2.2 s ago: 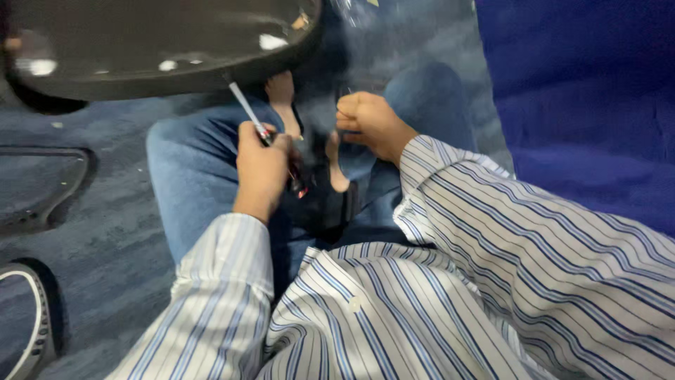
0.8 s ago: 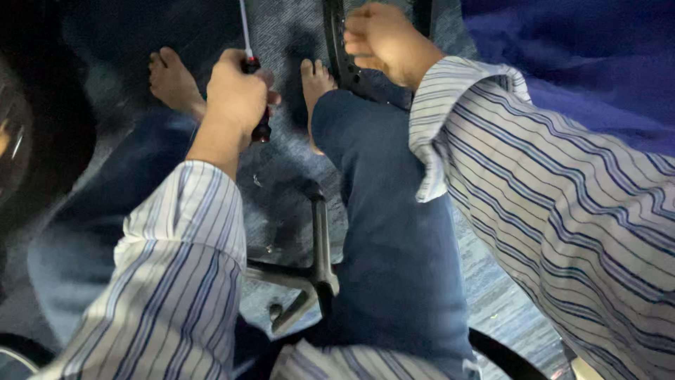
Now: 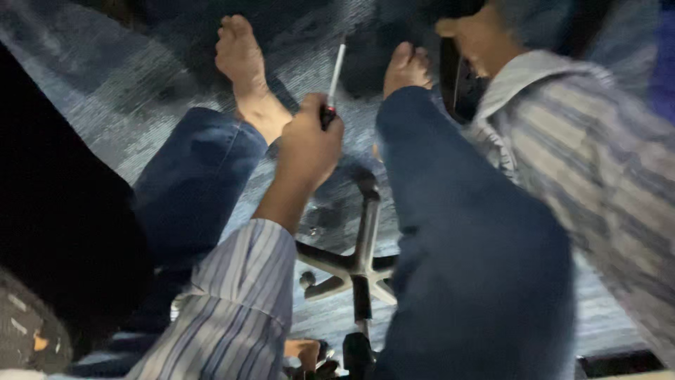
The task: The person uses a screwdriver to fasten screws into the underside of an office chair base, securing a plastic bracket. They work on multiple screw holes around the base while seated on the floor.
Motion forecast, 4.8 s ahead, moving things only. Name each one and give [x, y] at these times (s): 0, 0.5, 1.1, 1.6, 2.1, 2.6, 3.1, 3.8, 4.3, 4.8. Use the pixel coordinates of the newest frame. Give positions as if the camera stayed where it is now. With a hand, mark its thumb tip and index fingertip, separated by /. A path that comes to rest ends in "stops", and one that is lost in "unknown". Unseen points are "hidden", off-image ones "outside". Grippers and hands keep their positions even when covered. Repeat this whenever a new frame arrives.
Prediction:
red and black screwdriver: [328, 114] [331, 84] [284, 103] [264, 107] [328, 267] hidden hidden [334, 174] [313, 131] [243, 131]
black plastic armrest bracket: [462, 58] outside hidden hidden hidden hidden [652, 346] outside outside outside
black office chair seat: [47, 253] [47, 253] [47, 253] [47, 253] [47, 253] [47, 253] [47, 253] [47, 253] [47, 253] outside
left hand: [336, 121]/[324, 104] [347, 91]/[332, 76] [375, 107]/[324, 97] [330, 94]/[292, 88] [411, 332]/[440, 192] unknown
right hand: [441, 25]/[479, 7] outside unknown

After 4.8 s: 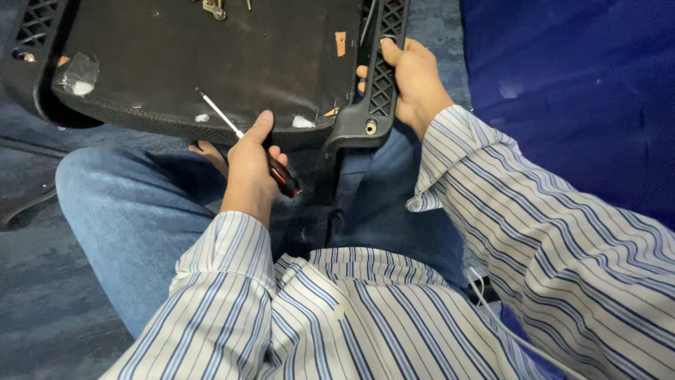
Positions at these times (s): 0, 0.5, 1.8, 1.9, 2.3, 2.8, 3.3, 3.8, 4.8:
red and black screwdriver: [251, 146] [245, 146] [241, 138] [237, 138] [212, 146] [188, 110] [328, 147] [328, 151] [255, 168]
black plastic armrest bracket: [380, 69] [379, 64] [368, 71] [366, 78] [415, 78] [477, 52] [444, 103] [373, 140] [343, 71]
black office chair seat: [211, 37] [211, 21] [216, 29] [214, 27] [212, 20] [229, 17] [254, 13] [254, 13] [225, 45]
left hand: [263, 110]/[270, 126] [266, 119]/[269, 135] [259, 112]/[259, 126] [256, 112]/[256, 127] [219, 108]/[225, 122] [215, 87]/[196, 89] [353, 140]/[364, 149] [365, 148]/[356, 155] [256, 125]/[266, 147]
right hand: [386, 37]/[376, 41] [390, 33]/[377, 38] [375, 55]/[365, 55] [376, 63]/[367, 63] [434, 40]/[424, 34] [485, 26]/[469, 21] [480, 73]/[451, 65] [402, 98]/[381, 110] [333, 66]/[336, 73]

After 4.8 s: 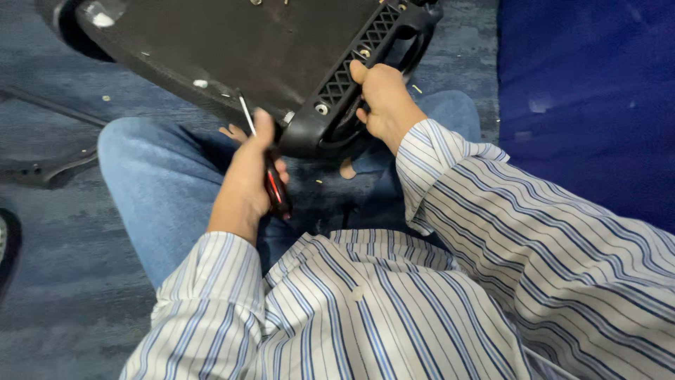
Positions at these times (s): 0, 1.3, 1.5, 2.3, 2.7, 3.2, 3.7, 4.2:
red and black screwdriver: [264, 156] [254, 147] [252, 155] [133, 128] [179, 142] [205, 150] [202, 150] [197, 152]
black plastic armrest bracket: [361, 72] [366, 80] [371, 81] [384, 100] [429, 104] [427, 90] [436, 101] [423, 88]
black office chair seat: [248, 32] [242, 52] [255, 56] [245, 74] [291, 76] [301, 63] [311, 61] [307, 49]
left hand: [269, 114]/[277, 138] [280, 118]/[277, 141] [271, 127]/[277, 151] [149, 94]/[152, 101] [197, 111]/[193, 119] [217, 119]/[218, 130] [219, 123]/[215, 130] [205, 118]/[210, 130]
right hand: [352, 66]/[353, 73] [384, 30]/[351, 47] [383, 31]/[357, 45] [398, 45]/[384, 44] [447, 43]/[436, 40] [435, 39]/[418, 44] [444, 59]/[428, 53] [429, 45]/[426, 38]

